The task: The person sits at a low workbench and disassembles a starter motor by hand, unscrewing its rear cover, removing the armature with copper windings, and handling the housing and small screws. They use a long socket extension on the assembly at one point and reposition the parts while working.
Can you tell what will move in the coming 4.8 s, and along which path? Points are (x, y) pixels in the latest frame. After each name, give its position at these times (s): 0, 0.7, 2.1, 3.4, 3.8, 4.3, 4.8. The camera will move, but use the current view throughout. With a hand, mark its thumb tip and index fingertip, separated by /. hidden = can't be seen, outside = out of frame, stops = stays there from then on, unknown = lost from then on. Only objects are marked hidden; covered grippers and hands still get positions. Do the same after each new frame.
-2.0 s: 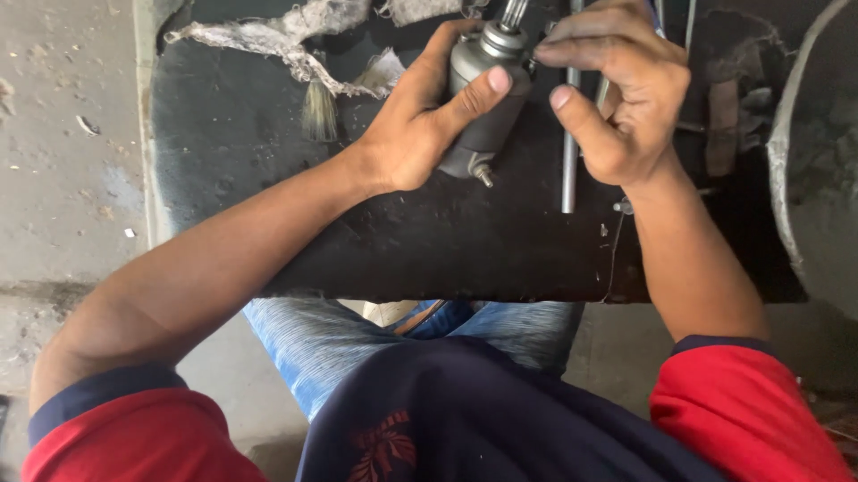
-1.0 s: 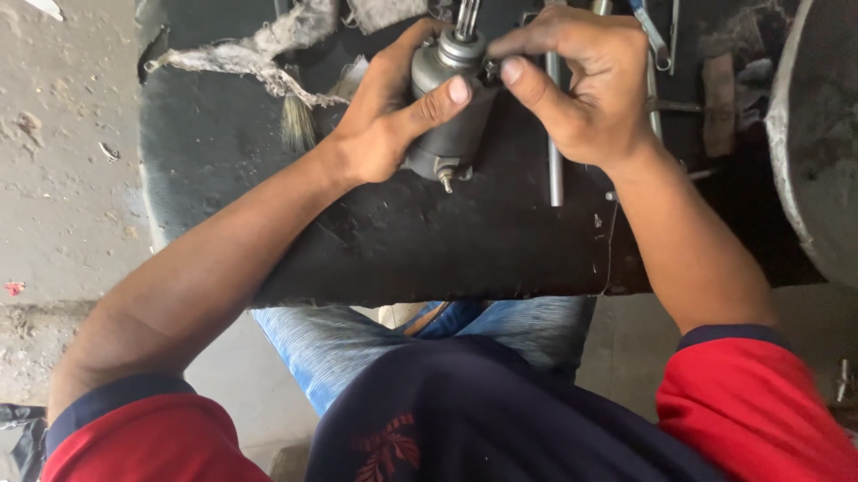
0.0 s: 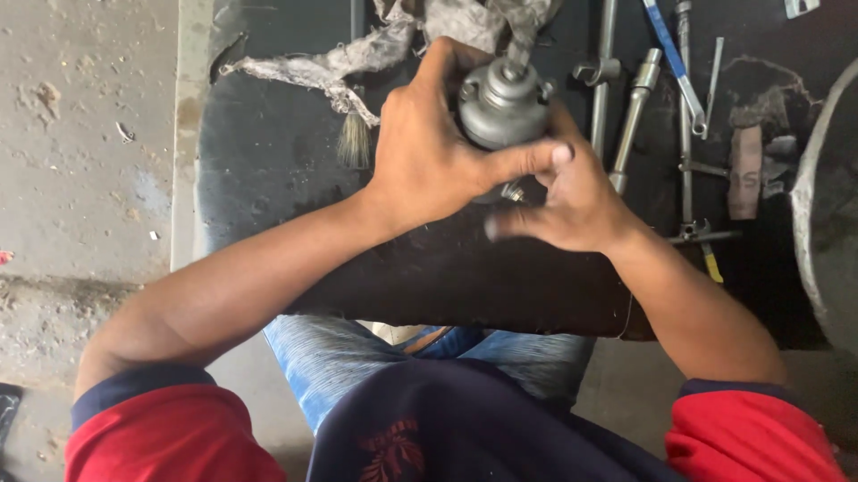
starter motor body with armature: (501, 127) (516, 200) (510, 206) (483, 103) (495, 113) (505, 129) (508, 132)
round metal motor end cover: (505, 99) (519, 199) (508, 209) hidden hidden (536, 84) (537, 83)
long steel through bolt: (469, 91) hidden hidden hidden (570, 100) hidden hidden
left hand: (557, 153)/(487, 61) (545, 239)/(545, 146) (524, 249)/(542, 156) (465, 46)/(493, 71) (470, 57)/(511, 74) (499, 73)/(528, 82) (498, 70)/(535, 80)
right hand: (493, 236)/(503, 100) (512, 208)/(516, 202) (501, 232)/(507, 216) unknown

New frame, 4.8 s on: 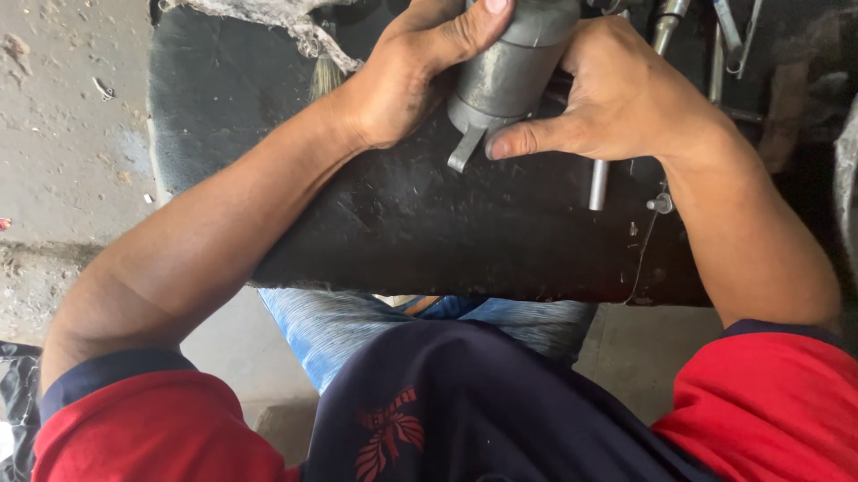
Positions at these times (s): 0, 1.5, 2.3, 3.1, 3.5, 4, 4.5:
starter motor body with armature: (504, 80) (514, 121) (496, 109) (490, 146) (484, 137) (476, 136) (480, 126)
round metal motor end cover: (536, 16) (547, 126) (523, 98) (514, 147) (510, 132) (498, 130) (502, 120)
long steel through bolt: hidden (579, 111) (510, 106) (480, 171) (450, 166) stops
left hand: outside/(536, 15) (538, 196)/(560, 74) (531, 172)/(543, 63) (515, 213)/(550, 80) (480, 212)/(528, 91) (483, 201)/(504, 90) (485, 186)/(507, 79)
right hand: (499, 158)/(498, 89) (606, 114)/(627, 86) (530, 148)/(531, 103) (505, 174)/(500, 152) (472, 165)/(457, 158) (493, 170)/(471, 161) (486, 167)/(464, 158)

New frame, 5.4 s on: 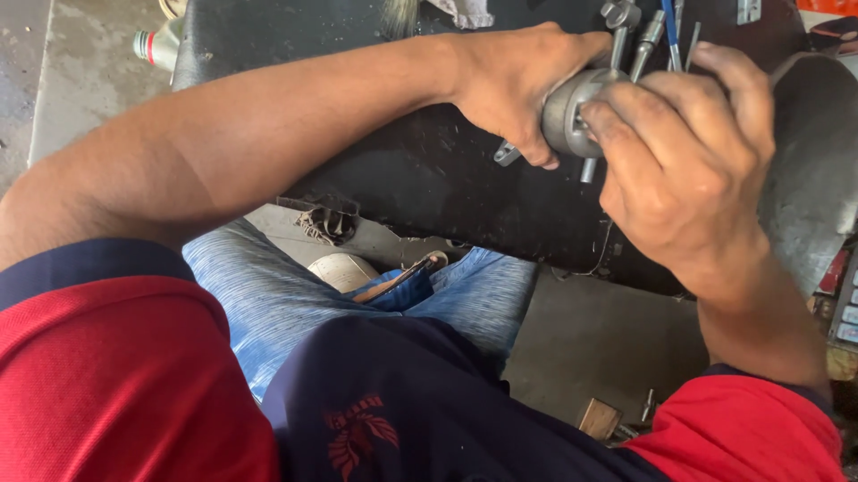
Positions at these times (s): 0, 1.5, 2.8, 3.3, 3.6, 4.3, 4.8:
starter motor body with armature: (559, 115) (556, 122) (593, 108) (647, 46) (647, 44) (574, 93) (613, 83)
round metal motor end cover: (587, 112) (598, 119) (662, 115) (719, 67) (717, 72) (586, 107) (616, 60)
long steel through bolt: (582, 123) (588, 140) hidden hidden hidden hidden hidden
left hand: (542, 166)/(603, 76) (529, 174)/(610, 73) (524, 149)/(560, 53) (560, 58)/outside (557, 40)/outside (520, 132)/(568, 54) (552, 100)/outside
right hand: (602, 113)/(596, 100) (585, 173)/(604, 86) (638, 152)/(651, 58) (690, 81)/(762, 0) (676, 79)/(747, 1) (575, 159)/(605, 44) (573, 113)/(647, 28)

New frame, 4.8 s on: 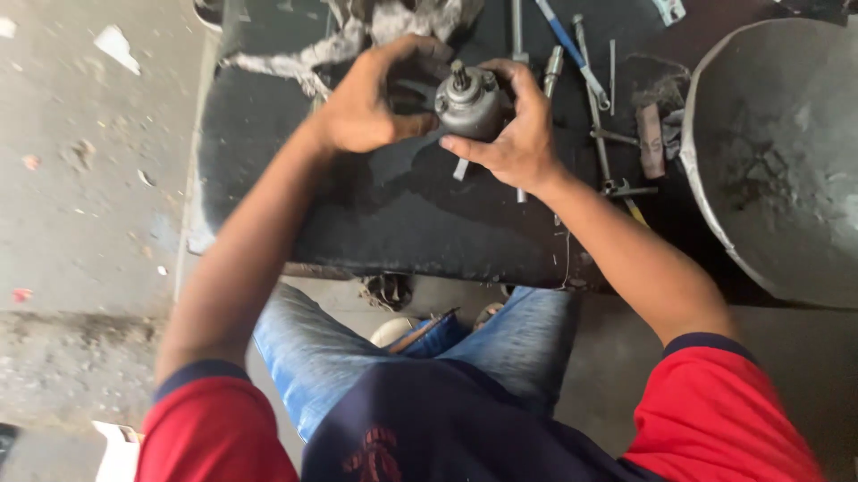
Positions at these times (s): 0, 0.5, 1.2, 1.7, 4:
starter motor body with armature: (472, 112) (510, 73) (494, 116) (495, 123) (488, 125)
round metal motor end cover: (465, 96) (525, 40) (505, 97) stops
left hand: (432, 139)/(445, 59) (519, 81)/(526, 32) (497, 156)/(526, 75) (494, 159)/(519, 57) (455, 87)/(465, 82)
right hand: (448, 142)/(481, 68) (481, 66)/(555, 20) (545, 101)/(550, 92) (510, 123)/(528, 72) (448, 182)/(459, 171)

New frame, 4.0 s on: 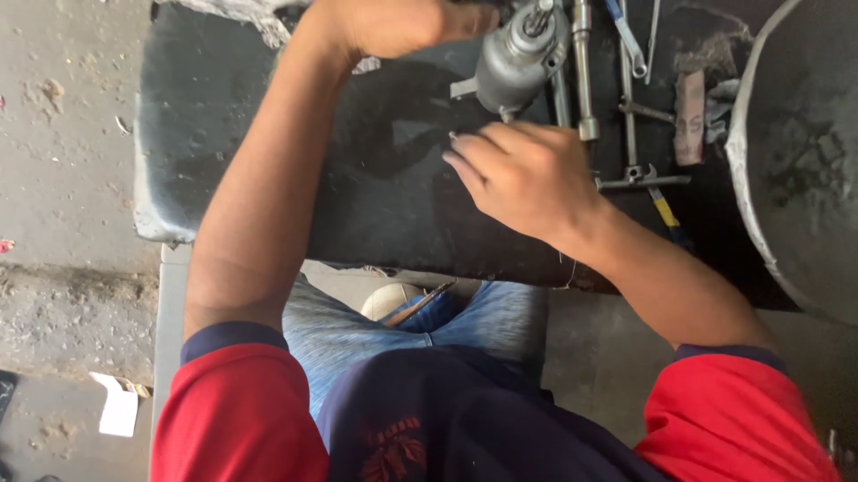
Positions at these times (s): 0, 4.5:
starter motor body with armature: (507, 80) (590, 108)
round metal motor end cover: (528, 40) (537, 16)
left hand: (469, 30)/(481, 24) outside/(550, 2)
right hand: (459, 157)/(473, 144) (528, 136)/(605, 70)

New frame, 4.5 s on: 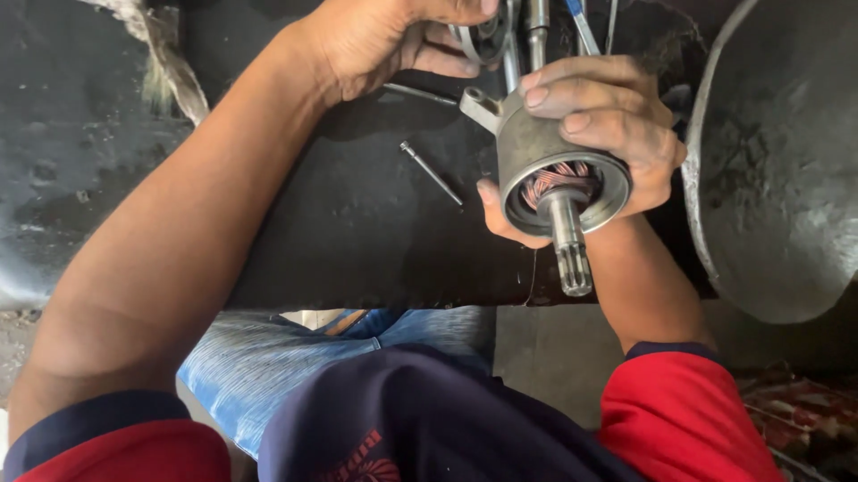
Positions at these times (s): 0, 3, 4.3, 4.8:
starter motor body with armature: (552, 158) (489, 135) (480, 142) (500, 155)
round metal motor end cover: (483, 29) outside (450, 15) (450, 16)
left hand: (486, 7)/(495, 12) (444, 102)/(455, 6) (447, 117)/(460, 19) (456, 122)/(465, 31)
right hand: (482, 179)/(572, 124) (445, 170)/(516, 91) (445, 173)/(499, 78) (455, 181)/(498, 96)

